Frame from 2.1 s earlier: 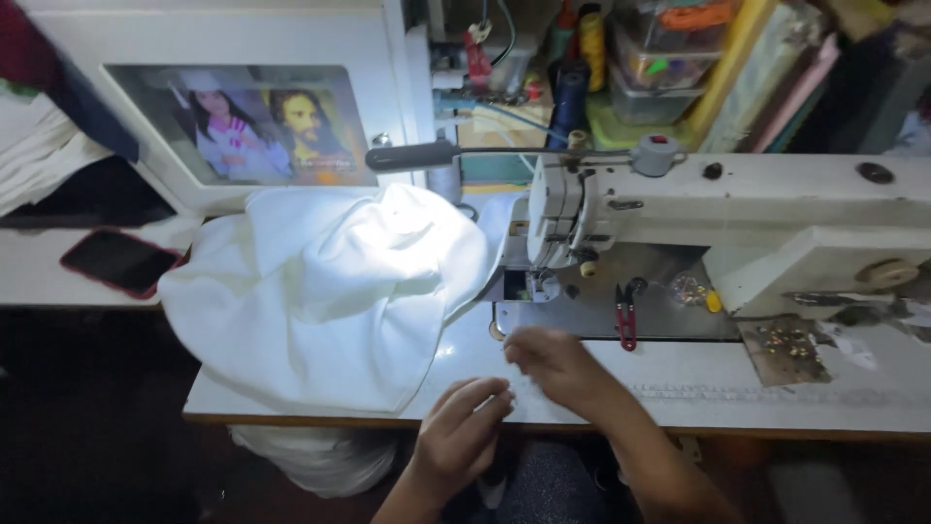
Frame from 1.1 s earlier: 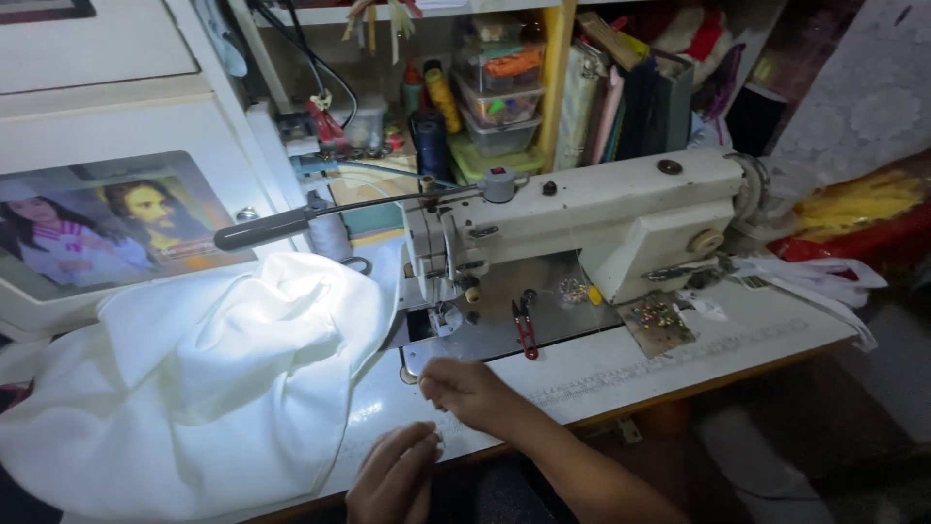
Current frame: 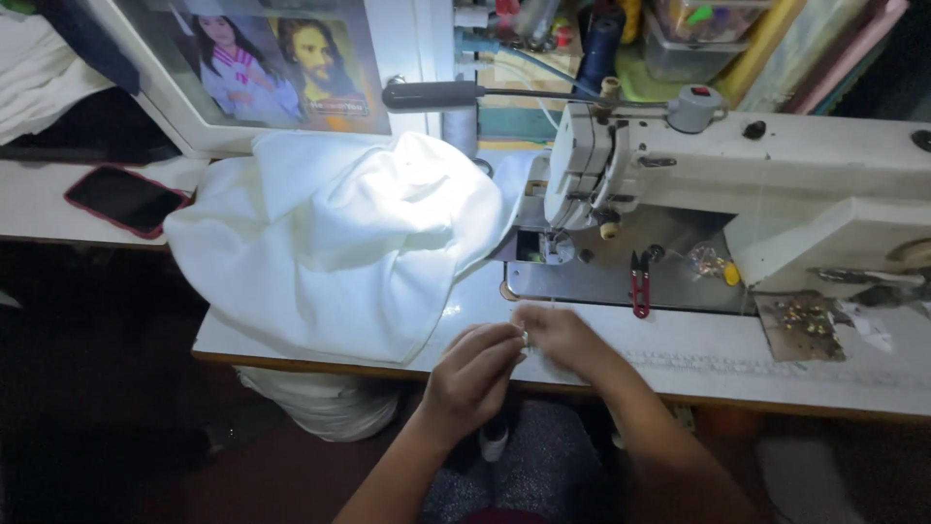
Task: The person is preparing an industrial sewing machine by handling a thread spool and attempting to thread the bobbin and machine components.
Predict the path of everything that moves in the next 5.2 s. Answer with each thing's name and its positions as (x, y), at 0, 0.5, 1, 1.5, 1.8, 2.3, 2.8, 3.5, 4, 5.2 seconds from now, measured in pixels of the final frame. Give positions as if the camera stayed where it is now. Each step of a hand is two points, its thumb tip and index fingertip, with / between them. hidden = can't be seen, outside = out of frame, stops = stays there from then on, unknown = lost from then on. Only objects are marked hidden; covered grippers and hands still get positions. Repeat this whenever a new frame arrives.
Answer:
metal bobbin with white thread: (524, 341) (503, 344) (519, 339) (500, 326) (505, 316) (566, 301) (620, 287) (497, 317) (515, 351) (521, 382)
left hand: (517, 354)/(520, 341) (504, 346)/(508, 339) (516, 346)/(518, 338) (500, 331)/(493, 317) (503, 321)/(477, 289) (523, 399)/(539, 400) (313, 382)/(336, 350) (485, 322)/(486, 284) (500, 347)/(510, 341) (505, 359)/(501, 363)
right hand: (516, 331)/(523, 347) (518, 371)/(510, 378) (507, 323)/(501, 326) (521, 328)/(511, 302) (505, 323)/(498, 308) (570, 312)/(577, 290) (633, 298)/(654, 273) (499, 326)/(500, 310) (513, 360)/(511, 344) (520, 382)/(521, 373)

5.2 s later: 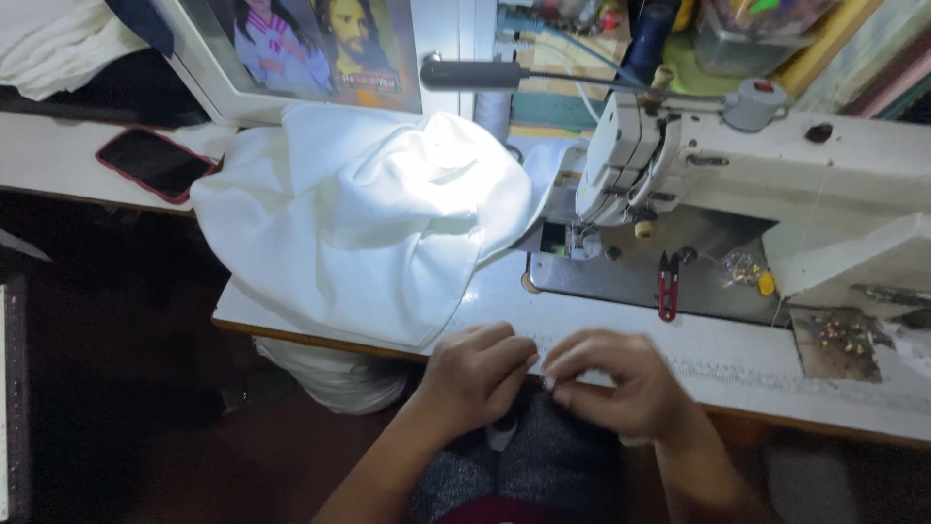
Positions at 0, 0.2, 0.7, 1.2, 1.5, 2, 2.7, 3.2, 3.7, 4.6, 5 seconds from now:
metal bobbin with white thread: (548, 383) (543, 353) (559, 323) (553, 389) (552, 386) (569, 306) (552, 369) (593, 326) (559, 397) (574, 343) (561, 404)
left hand: (531, 357)/(527, 361) (536, 357)/(534, 359) (543, 354)/(533, 360) (535, 347)/(532, 353) (538, 347)/(535, 352) (558, 362)/(560, 362) (552, 354)/(546, 358) (564, 368)/(568, 367) (559, 368)/(559, 366) (579, 385)/(579, 389) (564, 367)/(566, 375)
right hand: (547, 383)/(548, 374) (545, 360)/(544, 351) (560, 348)/(563, 337) (557, 382)/(566, 378) (557, 377)/(561, 370) (569, 331)/(572, 317) (563, 370)/(562, 364) (584, 356)/(585, 342) (563, 396)/(568, 384) (578, 348)/(582, 337) (568, 404)/(571, 394)

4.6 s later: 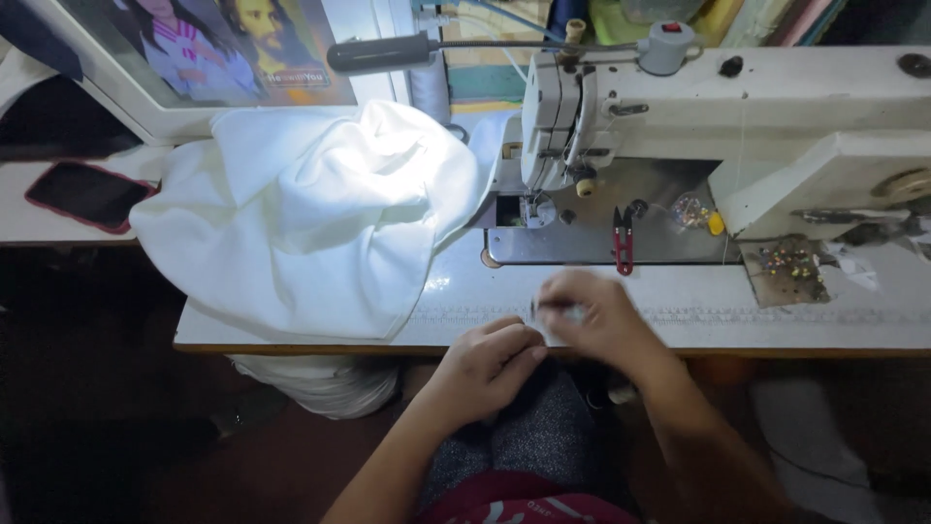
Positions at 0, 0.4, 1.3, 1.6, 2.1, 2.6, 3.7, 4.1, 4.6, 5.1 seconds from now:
metal bobbin with white thread: (535, 310) (528, 370) (532, 319) (538, 304) (544, 352) (537, 319) (540, 329) (550, 355) (552, 295) (561, 364)
left hand: (542, 349)/(543, 353) (525, 334)/(528, 342) (537, 337)/(539, 345) (541, 336)/(543, 344) (524, 330)/(523, 338) (534, 328)/(531, 338) (539, 320)/(537, 329) (540, 320)/(536, 329) (548, 330)/(542, 344) (537, 326)/(537, 334)
right hand: (540, 314)/(542, 303) (535, 370)/(537, 359) (538, 331)/(537, 317) (544, 316)/(545, 303) (543, 354)/(542, 347) (544, 322)/(537, 310) (549, 331)/(547, 324) (554, 349)/(555, 338) (555, 305)/(555, 301) (561, 361)/(560, 352)

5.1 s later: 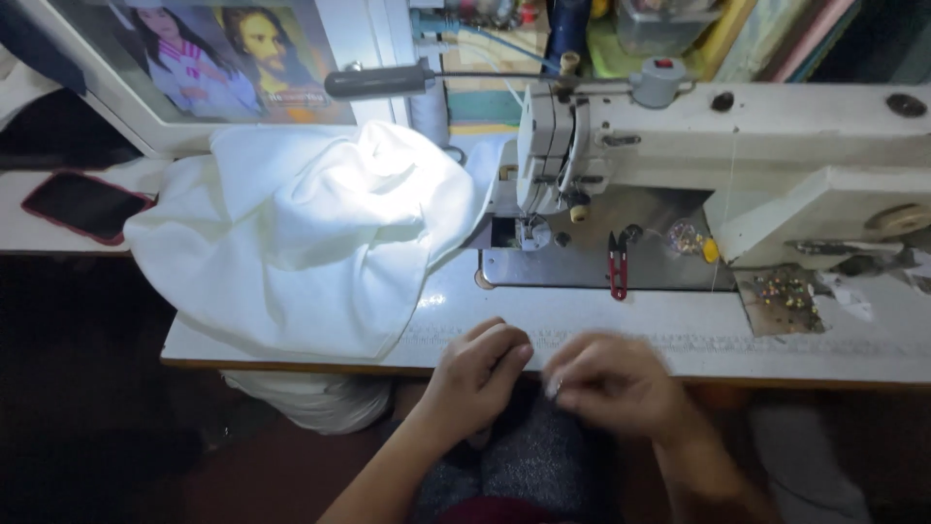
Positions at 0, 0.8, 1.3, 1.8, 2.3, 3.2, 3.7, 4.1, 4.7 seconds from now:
metal bobbin with white thread: (551, 390) (546, 308) (534, 388) (549, 295) (517, 387) (521, 288) (503, 378) (509, 368) (508, 376)
left hand: (528, 351)/(528, 359) (542, 362)/(542, 363) (526, 348)/(524, 356) (544, 359)/(541, 365) (510, 343)/(510, 348) (513, 352)/(514, 358) (493, 331)/(494, 338) (499, 331)/(498, 336) (501, 335)/(500, 343)
right hand: (552, 387)/(551, 378) (546, 329)/(550, 319) (539, 384)/(540, 375) (550, 320)/(551, 312) (526, 380)/(528, 375) (523, 314)/(522, 304) (512, 364)/(513, 364) stops

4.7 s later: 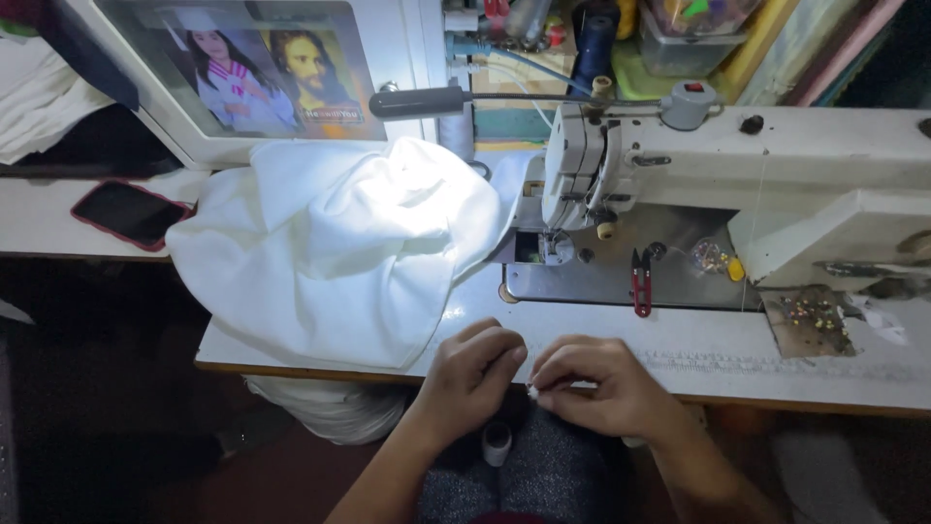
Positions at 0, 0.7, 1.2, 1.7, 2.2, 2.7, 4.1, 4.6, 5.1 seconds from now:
metal bobbin with white thread: (532, 392) (542, 396) (564, 301) (531, 381) (561, 309) (537, 382) (845, 263) (696, 266) (475, 352)
left hand: (527, 350)/(526, 358) (534, 356)/(531, 366) (552, 369)/(551, 375) (534, 345)/(536, 346) (547, 355)/(544, 364) (535, 352)/(534, 361) (342, 363)/(345, 363) (188, 368)/(183, 380) (346, 365)/(343, 340)
right hand: (540, 383)/(539, 377) (546, 392)/(546, 384) (560, 327)/(567, 319) (542, 375)/(537, 364) (560, 330)/(566, 323) (546, 372)/(541, 365) (869, 265)/(862, 244) (708, 275)/(706, 254) (477, 355)/(480, 340)

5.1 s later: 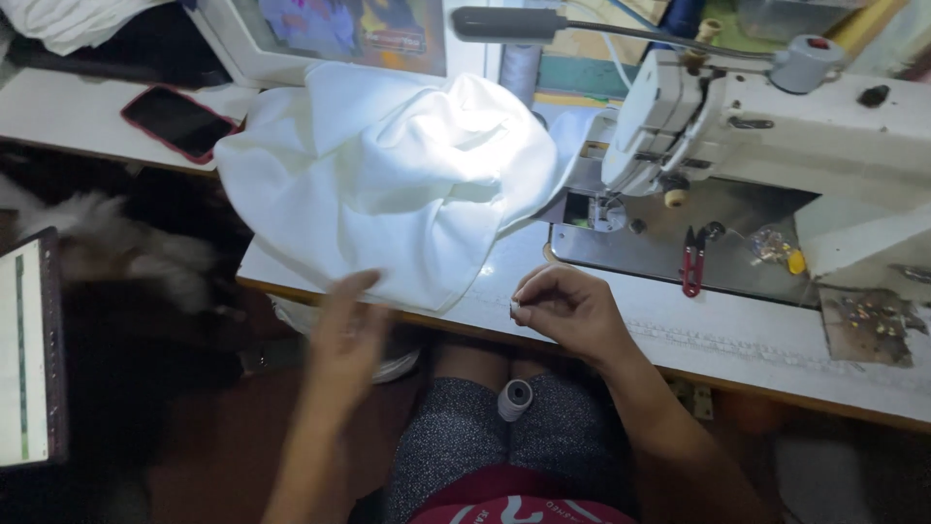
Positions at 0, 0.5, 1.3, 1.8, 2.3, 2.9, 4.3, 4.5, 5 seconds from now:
metal bobbin with white thread: (515, 310) (505, 338) (535, 341) (555, 282) (548, 353) (546, 356) (583, 287) (546, 363) (585, 286)
left hand: (384, 306)/(383, 281) (496, 315)/(503, 317) (512, 312)/(515, 316) (547, 324)/(550, 327) (539, 323)/(538, 329) (544, 319)/(544, 320) (558, 329)/(561, 328) (543, 318)/(544, 323) (563, 330)/(563, 334)
right hand: (517, 314)/(522, 300) (508, 336)/(505, 325) (534, 338)/(538, 335) (551, 295)/(557, 290) (549, 352)/(554, 346) (554, 348)/(558, 345) (578, 307)/(582, 299) (555, 357)/(560, 344) (578, 303)/(586, 293)

